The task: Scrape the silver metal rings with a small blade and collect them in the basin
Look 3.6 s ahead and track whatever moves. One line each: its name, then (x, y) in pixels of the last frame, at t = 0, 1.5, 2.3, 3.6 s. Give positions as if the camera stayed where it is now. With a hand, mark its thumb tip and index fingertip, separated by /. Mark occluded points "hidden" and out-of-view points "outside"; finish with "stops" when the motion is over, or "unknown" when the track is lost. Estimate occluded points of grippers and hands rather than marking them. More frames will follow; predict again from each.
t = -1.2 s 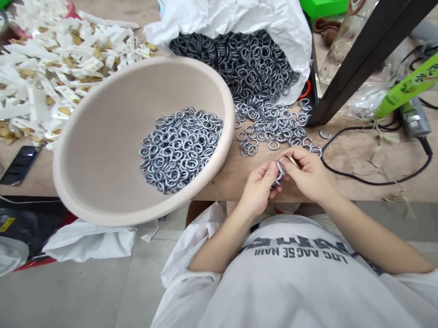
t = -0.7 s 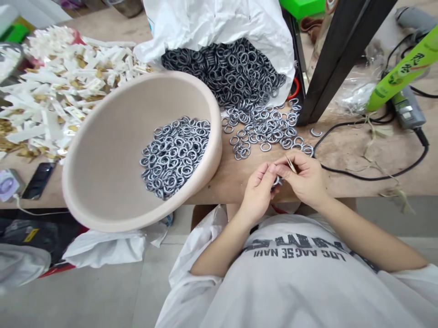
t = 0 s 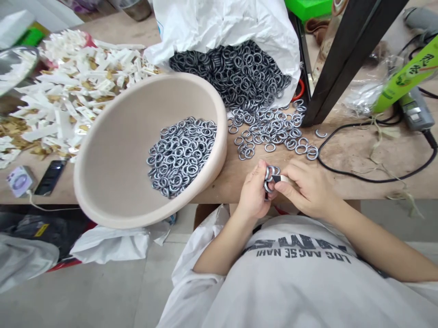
small blade with white handle: (281, 179) (288, 152) (284, 175) (273, 166)
bunch of silver metal rings: hidden (272, 156) (276, 173) (256, 168)
left hand: (265, 157)/(270, 172) (201, 161)/(183, 134) (275, 165)/(274, 185) (252, 167)/(262, 174)
right hand: (276, 185)/(286, 188) (274, 155)/(280, 162) (283, 182)/(283, 187) (259, 169)/(266, 172)

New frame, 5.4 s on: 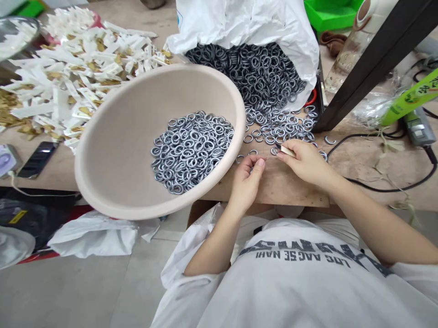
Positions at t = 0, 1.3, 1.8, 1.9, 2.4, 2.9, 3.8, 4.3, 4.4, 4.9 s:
small blade with white handle: (286, 150) (292, 152) (285, 162) (287, 164) (289, 176) (297, 151) (296, 167) (287, 175) (286, 176) (293, 162)
bunch of silver metal rings: (253, 162) (272, 187) (262, 183) (274, 184) (281, 183) (281, 195) (281, 182) (281, 183) (280, 183) (283, 194)
left hand: (265, 159)/(265, 161) (276, 171)/(270, 187) (260, 159)/(264, 169) (269, 158)/(274, 172) (285, 159)/(280, 176) (282, 171)/(279, 188) (282, 163)/(283, 176) (285, 159)/(282, 174) (284, 159)/(282, 175) (289, 171)/(286, 187)
right hand: (277, 154)/(280, 158) (283, 156)/(289, 161) (271, 162)/(275, 170) (275, 165)/(277, 172) (286, 183)/(297, 189) (289, 153)/(295, 163) (283, 165)/(284, 167) (286, 181)/(294, 188) (286, 181)/(295, 189) (291, 164)/(303, 176)

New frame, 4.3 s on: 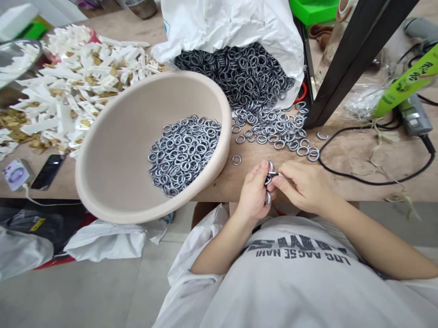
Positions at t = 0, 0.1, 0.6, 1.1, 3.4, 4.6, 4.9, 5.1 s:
small blade with white handle: (276, 174) (275, 175) (281, 161) (238, 161) (292, 143) (290, 144) (298, 141) (301, 140)
bunch of silver metal rings: (269, 182) (268, 182) (271, 193) (235, 194) (162, 141) hidden hidden hidden
left hand: (270, 158)/(271, 173) (270, 159)/(271, 174) (274, 169)/(275, 185) (233, 175)/(241, 185) (185, 142)/(182, 145) (258, 108)/(234, 110) (261, 114)/(241, 112) (272, 149)/(267, 133)
right hand: (274, 180)/(284, 186) (274, 180)/(285, 187) (279, 162)/(293, 174) (243, 162)/(240, 159) (281, 148)/(296, 157) (294, 149)/(285, 144) (299, 145)/(290, 139) (301, 142)/(293, 140)

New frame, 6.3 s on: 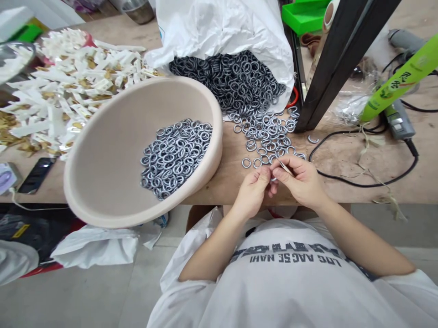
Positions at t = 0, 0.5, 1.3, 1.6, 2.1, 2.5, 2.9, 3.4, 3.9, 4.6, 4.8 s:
small blade with white handle: (285, 169) (277, 175) (290, 166) (289, 168) (277, 178) (262, 181) (253, 178) (274, 173) (266, 182) (257, 165) (266, 164)
bunch of silver metal rings: (272, 178) (269, 175) (255, 176) (273, 174) (269, 176) (255, 182) (226, 192) (260, 188) (259, 183) (234, 192) (239, 185)
left hand: (269, 166)/(273, 179) (267, 160)/(266, 182) (256, 166)/(262, 167) (274, 170)/(277, 182) (270, 168)/(266, 187) (257, 180)/(255, 199) (225, 187)/(231, 181) (260, 172)/(267, 192) (259, 169)/(259, 186) (235, 177)/(243, 183) (242, 173)/(247, 170)
right hand: (272, 170)/(270, 169) (275, 180)/(279, 184) (284, 169)/(287, 170) (273, 169)/(273, 169) (273, 183)/(284, 192) (261, 178)/(274, 187) (250, 184)/(251, 175) (261, 179)/(265, 176) (265, 185)/(272, 190) (258, 167)/(262, 165) (255, 168)/(262, 175)

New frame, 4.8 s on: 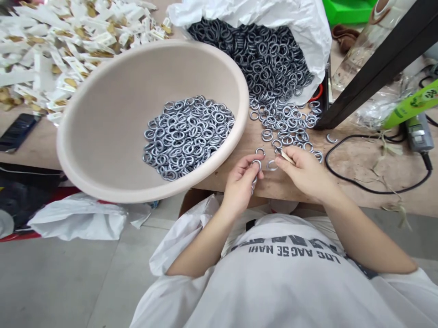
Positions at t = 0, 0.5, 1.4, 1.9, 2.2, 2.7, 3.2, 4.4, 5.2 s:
small blade with white handle: (285, 156) (298, 168) (294, 158) (263, 151) (267, 152) (298, 165) (298, 171) (298, 156) (293, 171)
bunch of silver metal rings: (255, 174) (284, 172) (287, 189) (240, 181) (249, 178) (276, 173) (281, 177) (275, 169) (281, 177)
left hand: (262, 162)/(264, 159) (286, 160)/(285, 177) (286, 170)/(278, 187) (238, 163)/(243, 174) (251, 150)/(254, 165) (279, 158)/(279, 171) (283, 162)/(281, 180) (288, 165)/(285, 169) (290, 158)/(284, 169)
right hand: (274, 159)/(279, 167) (288, 168)/(289, 165) (292, 159)/(297, 174) (268, 152)/(268, 150) (270, 153)/(271, 151) (282, 168)/(285, 163) (294, 172)/(295, 179) (287, 158)/(293, 165) (295, 174)/(293, 181)

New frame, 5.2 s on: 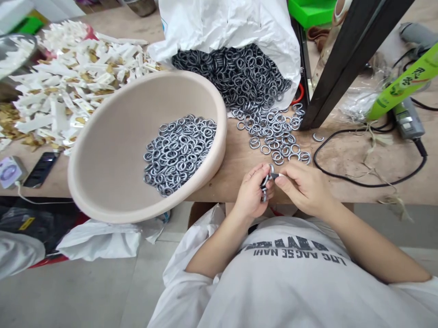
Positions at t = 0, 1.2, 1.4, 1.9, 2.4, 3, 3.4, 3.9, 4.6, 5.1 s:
small blade with white handle: (277, 176) (277, 160) (286, 159) (283, 170) (278, 177) (276, 157) (282, 158) (283, 160) (280, 172) (291, 149)
bunch of silver metal rings: (266, 183) (252, 175) (260, 178) (268, 182) (266, 184) (252, 188) (260, 177) (270, 183) (267, 181) (219, 179)
left hand: (272, 164)/(270, 175) (266, 170)/(263, 164) (275, 171)/(275, 178) (276, 170)/(272, 178) (275, 173)/(270, 179) (260, 174)/(262, 180) (267, 166)/(269, 172) (278, 169)/(277, 176) (273, 170)/(271, 180) (227, 172)/(233, 173)
right hand: (277, 180)/(280, 186) (270, 165)/(279, 172) (273, 163)/(273, 166) (281, 172)/(282, 178) (277, 182)/(287, 193) (274, 160)/(279, 155) (268, 160)/(280, 172) (273, 162)/(278, 175) (276, 175)/(288, 186) (285, 152)/(292, 160)

